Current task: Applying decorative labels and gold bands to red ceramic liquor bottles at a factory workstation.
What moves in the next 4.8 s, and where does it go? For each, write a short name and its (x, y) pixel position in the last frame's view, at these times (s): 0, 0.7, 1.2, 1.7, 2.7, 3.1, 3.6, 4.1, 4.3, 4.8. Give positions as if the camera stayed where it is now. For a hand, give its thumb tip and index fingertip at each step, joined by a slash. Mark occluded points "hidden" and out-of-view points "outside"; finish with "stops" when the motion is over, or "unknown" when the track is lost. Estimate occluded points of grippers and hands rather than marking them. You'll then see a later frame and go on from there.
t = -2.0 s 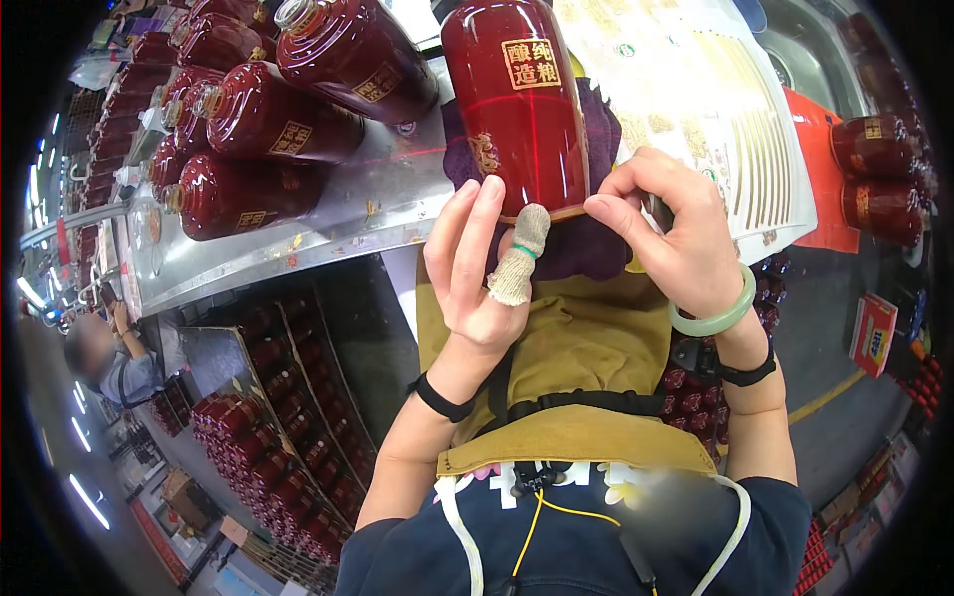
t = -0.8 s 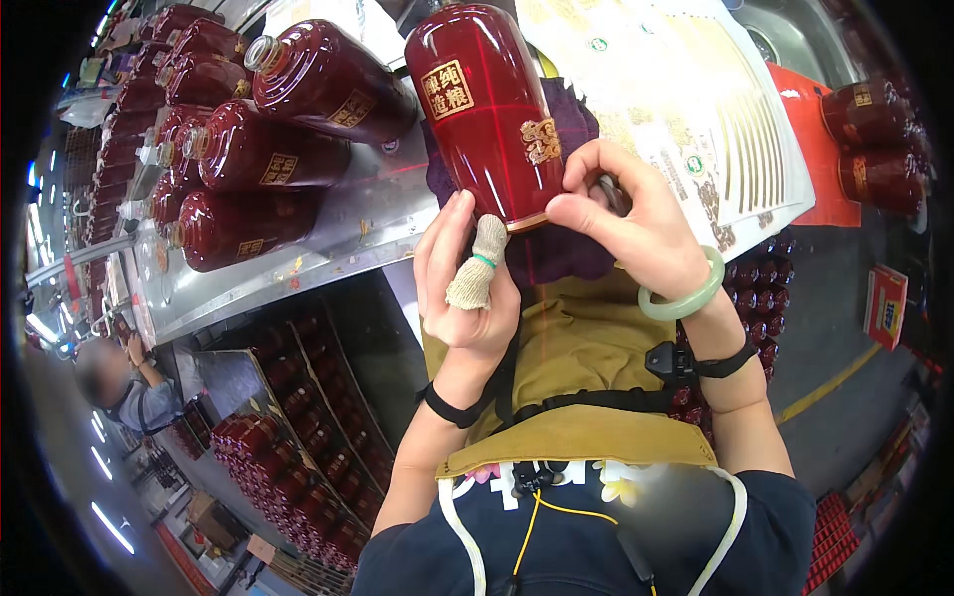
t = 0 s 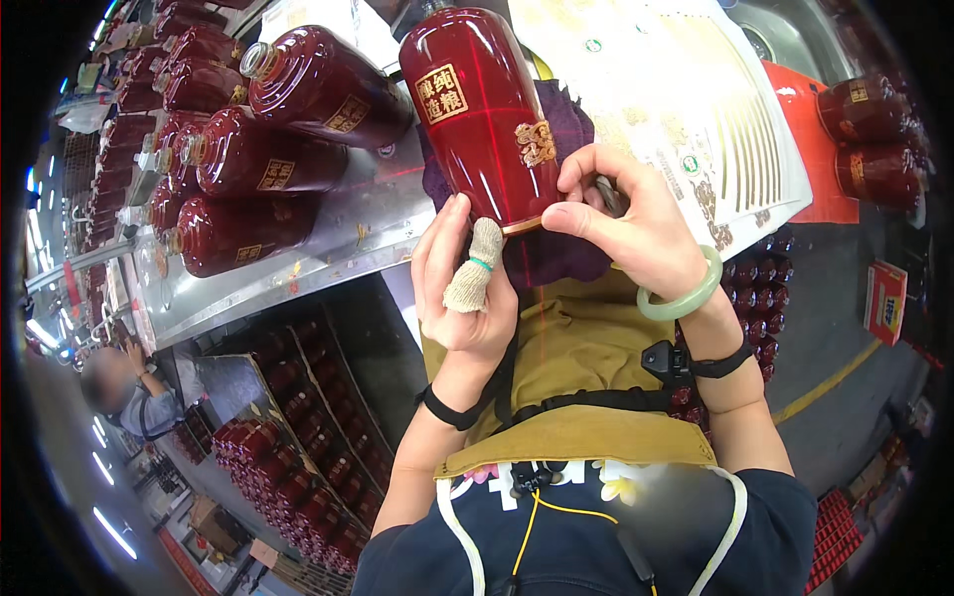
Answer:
dark flat squeegee: (610, 195) (589, 201) (614, 194) (550, 239) hidden hidden hidden (597, 233) (571, 251) (598, 236)
thin gold band decal: (522, 226) (482, 233) (524, 205) (482, 218) (481, 211) (475, 204) (486, 216) (518, 218) (510, 220) (522, 220)
left hand: (489, 233)/(471, 209) (494, 243)/(445, 210) (504, 233)/(480, 182) (480, 212)/(438, 163) (472, 204)/(422, 156) (477, 201)/(420, 150) (484, 206)/(423, 155) (490, 221)/(435, 166) (492, 220)/(441, 161) (500, 220)/(433, 153)
right hand: (549, 203)/(556, 199) (535, 207)/(538, 196) (616, 162)/(617, 145) (549, 200)/(555, 188) (545, 189)/(549, 179) (530, 178)/(540, 174) (553, 183)/(553, 174) (591, 193)/(593, 183) (579, 204)/(583, 196) (595, 198)/(599, 192)

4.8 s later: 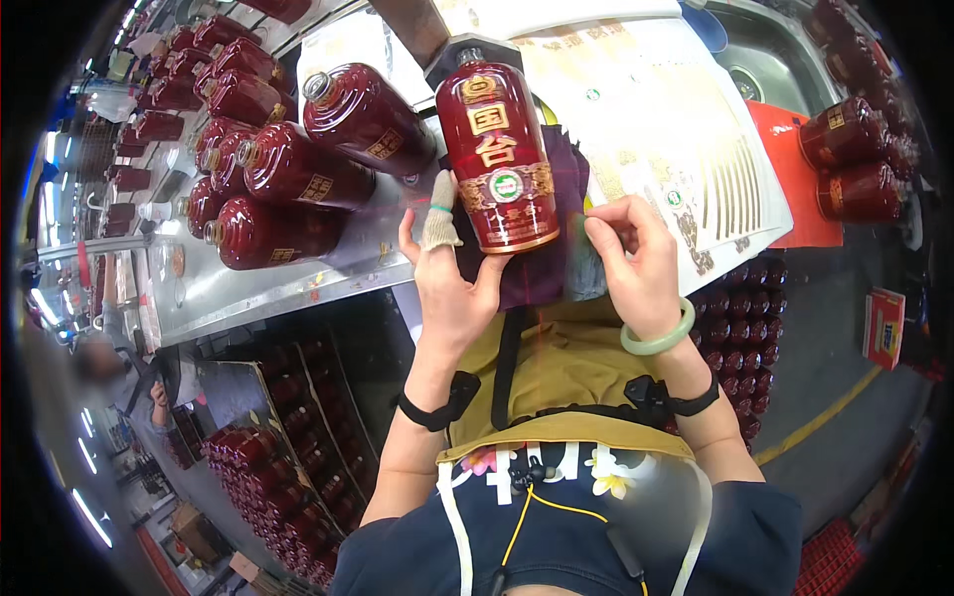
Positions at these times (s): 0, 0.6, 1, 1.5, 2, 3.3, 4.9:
red ceramic liquor bottle: (496, 156) (501, 154) (495, 192) (703, 246) (819, 139) (816, 131) (809, 121)
red ceramic liquor bottle: hidden hidden hidden hidden hidden (234, 90) (532, 180)
dark flat squeegee: (586, 261) (604, 240) (669, 201) (833, 261) hidden hidden hidden
thin gold band decal: (522, 246) (525, 244) (521, 291) (668, 216) (779, 156) hidden hidden
left hand: (503, 246)/(450, 186) (494, 222)/(423, 147) (505, 157)/(503, 145) (725, 326)/(729, 201) (619, 255)/(606, 150) (228, 100)/(195, 98) (479, 144)/(497, 147)
right hand: (584, 228)/(587, 223) (607, 208)/(602, 201) (619, 186)/(621, 167) (777, 240)/(804, 221) (868, 137)/(872, 141) (837, 133)/(845, 140) (529, 292)/(562, 152)

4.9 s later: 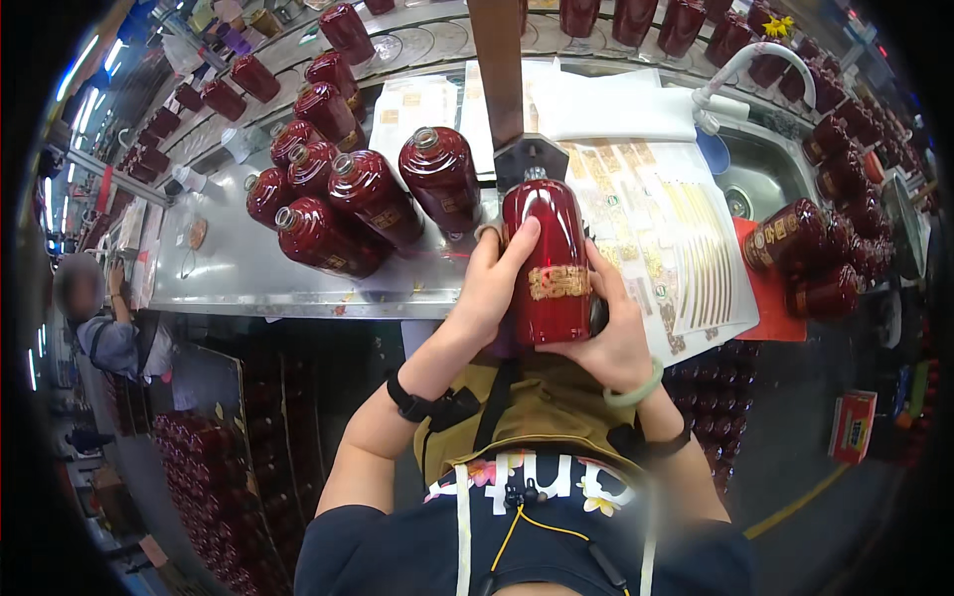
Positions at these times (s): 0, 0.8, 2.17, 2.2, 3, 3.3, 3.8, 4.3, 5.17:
red ceramic liquor bottle: (546, 261) (521, 238) (542, 231) stops
left hand: (529, 219)/(535, 225) (502, 251)/(490, 218) (527, 324)/(492, 247) (525, 319)/(491, 248) (522, 300)/(490, 248) (524, 301)/(492, 248) (525, 301)/(492, 249) (533, 305)/(493, 250) (532, 314)/(527, 299)
right hand: (538, 343)/(586, 239) (705, 189)/(717, 191) (574, 313)/(578, 289) (571, 311)/(576, 287) (565, 306)/(575, 309) stops

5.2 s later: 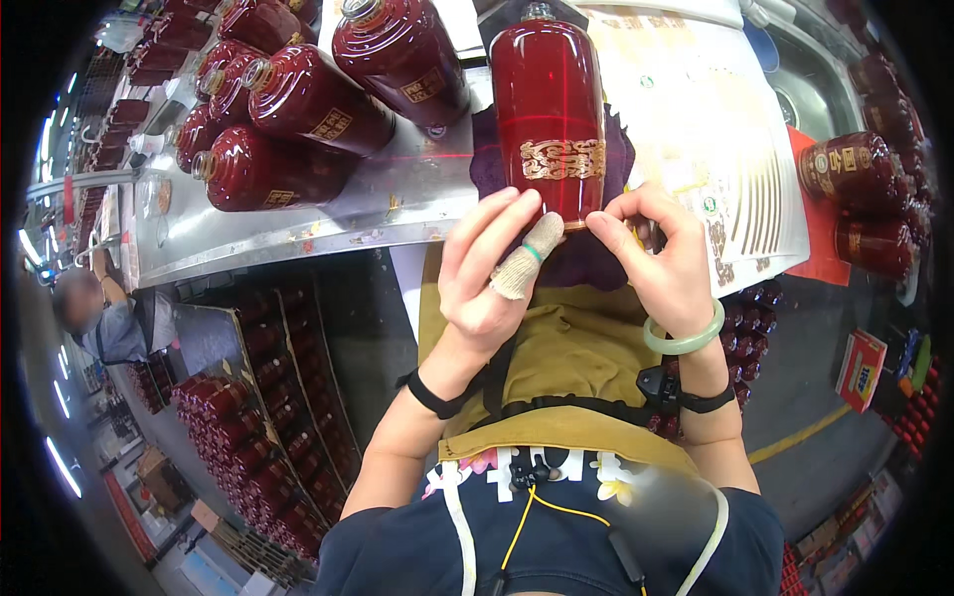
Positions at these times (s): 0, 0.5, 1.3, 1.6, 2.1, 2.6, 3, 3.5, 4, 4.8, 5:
dark flat squeegee: (645, 232) (677, 238) (667, 236) (669, 239) (667, 234) (672, 235) (671, 232) (676, 240) (667, 234) stops
left hand: (549, 233)/(542, 217) (521, 226)/(521, 214) (535, 232)/(543, 214) (531, 222)/(534, 216) (541, 226)/(548, 212) (520, 223)/(521, 213) (541, 224)/(557, 211) (522, 229)/(523, 212) (548, 224)/(553, 215) (536, 220)/(535, 209) (525, 225)/(527, 215)
right hand: (593, 223)/(610, 224) (627, 232)/(636, 232) (617, 226)/(628, 227) (614, 228)/(626, 229) (616, 222)/(628, 226) (613, 224)/(627, 224) (616, 220)/(628, 224) (619, 227)/(630, 229) (611, 222)/(623, 222) stops

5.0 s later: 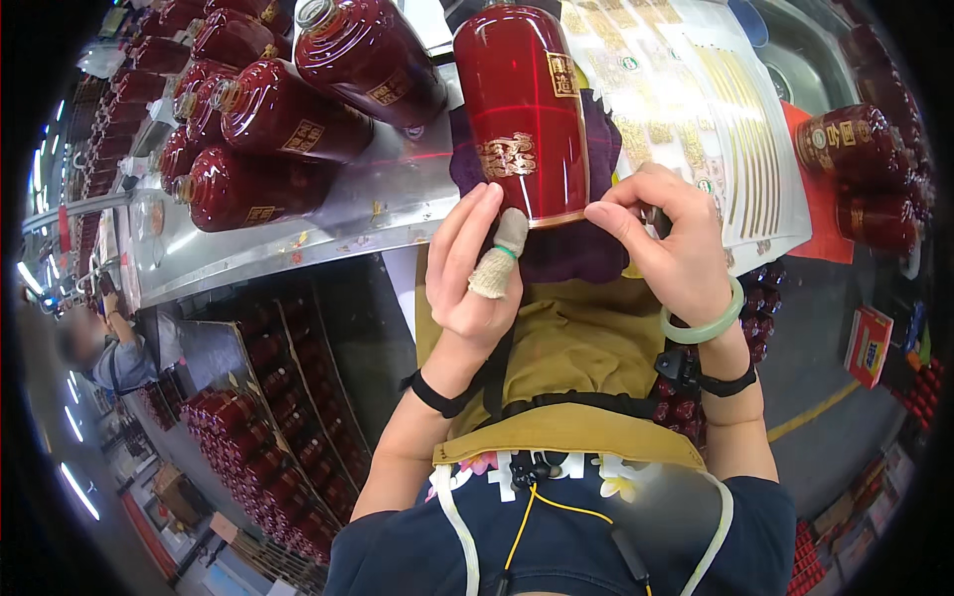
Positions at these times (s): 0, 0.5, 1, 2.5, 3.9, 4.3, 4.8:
dark flat squeegee: (656, 221) (652, 219) (652, 220) (628, 214) (635, 225) (576, 253) (588, 253)
thin gold band decal: (558, 221) (555, 221) (570, 218) (544, 225) (547, 223) (542, 222) (535, 221)
left hand: (508, 223)/(508, 213) (525, 216)/(518, 207) (531, 218)/(529, 207) (507, 222)/(506, 200) (569, 228)/(509, 190) (523, 209)/(521, 167) (515, 213)/(504, 162)
right hand: (592, 215)/(610, 213) (590, 212)/(606, 210) (588, 209)/(607, 209) (565, 214)/(578, 211) (645, 197)/(632, 180) (580, 219)/(584, 209) (594, 209)/(598, 203)

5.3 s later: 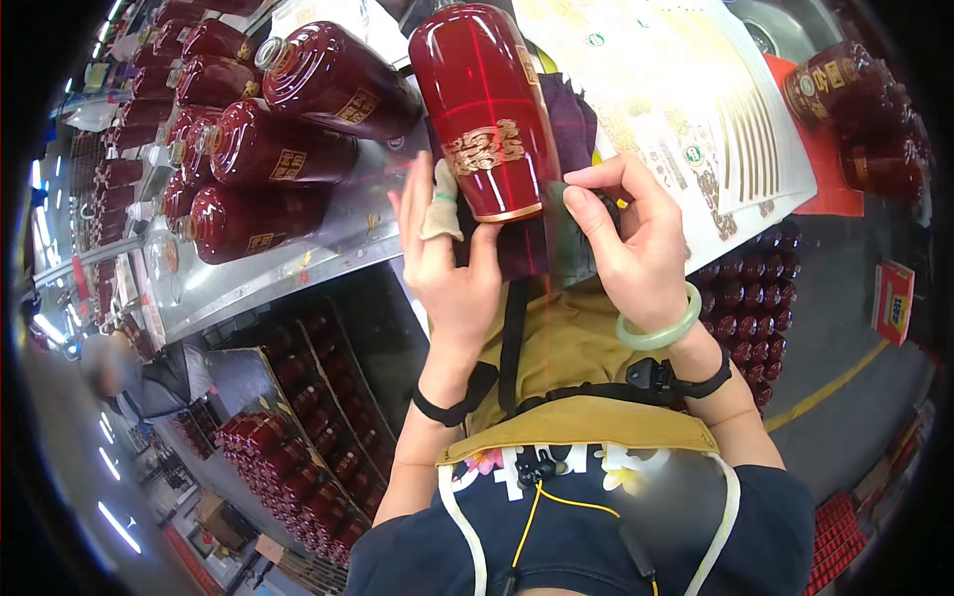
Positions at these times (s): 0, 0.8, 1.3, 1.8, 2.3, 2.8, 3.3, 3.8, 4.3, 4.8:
red ceramic liquor bottle: (481, 112) (487, 110) (469, 116) (668, 260) (854, 164) (855, 151) (856, 155) (868, 157) stops
red ceramic liquor bottle: (180, 198) (180, 198) (180, 198) (180, 198) (180, 198) (180, 198) (197, 235) (419, 215) (508, 108) (489, 119)
dark flat squeegee: (571, 235) (596, 222) (591, 185) (820, 252) hidden hidden hidden hidden hidden hidden
left hand: (492, 217)/(452, 162) (487, 224)/(447, 161) (473, 78)/(449, 76) (691, 334)/(683, 208) (633, 235)/(645, 139) (191, 258)/(155, 271) (202, 228)/(183, 234) (294, 242)/(361, 128) (442, 88)/(471, 108) (461, 141)/(424, 105)
right hand: (570, 193)/(574, 186) (593, 183)/(598, 180) (595, 145)/(584, 135) (770, 225)/(776, 211) (895, 160)/(894, 168) (893, 136)/(898, 153) unknown

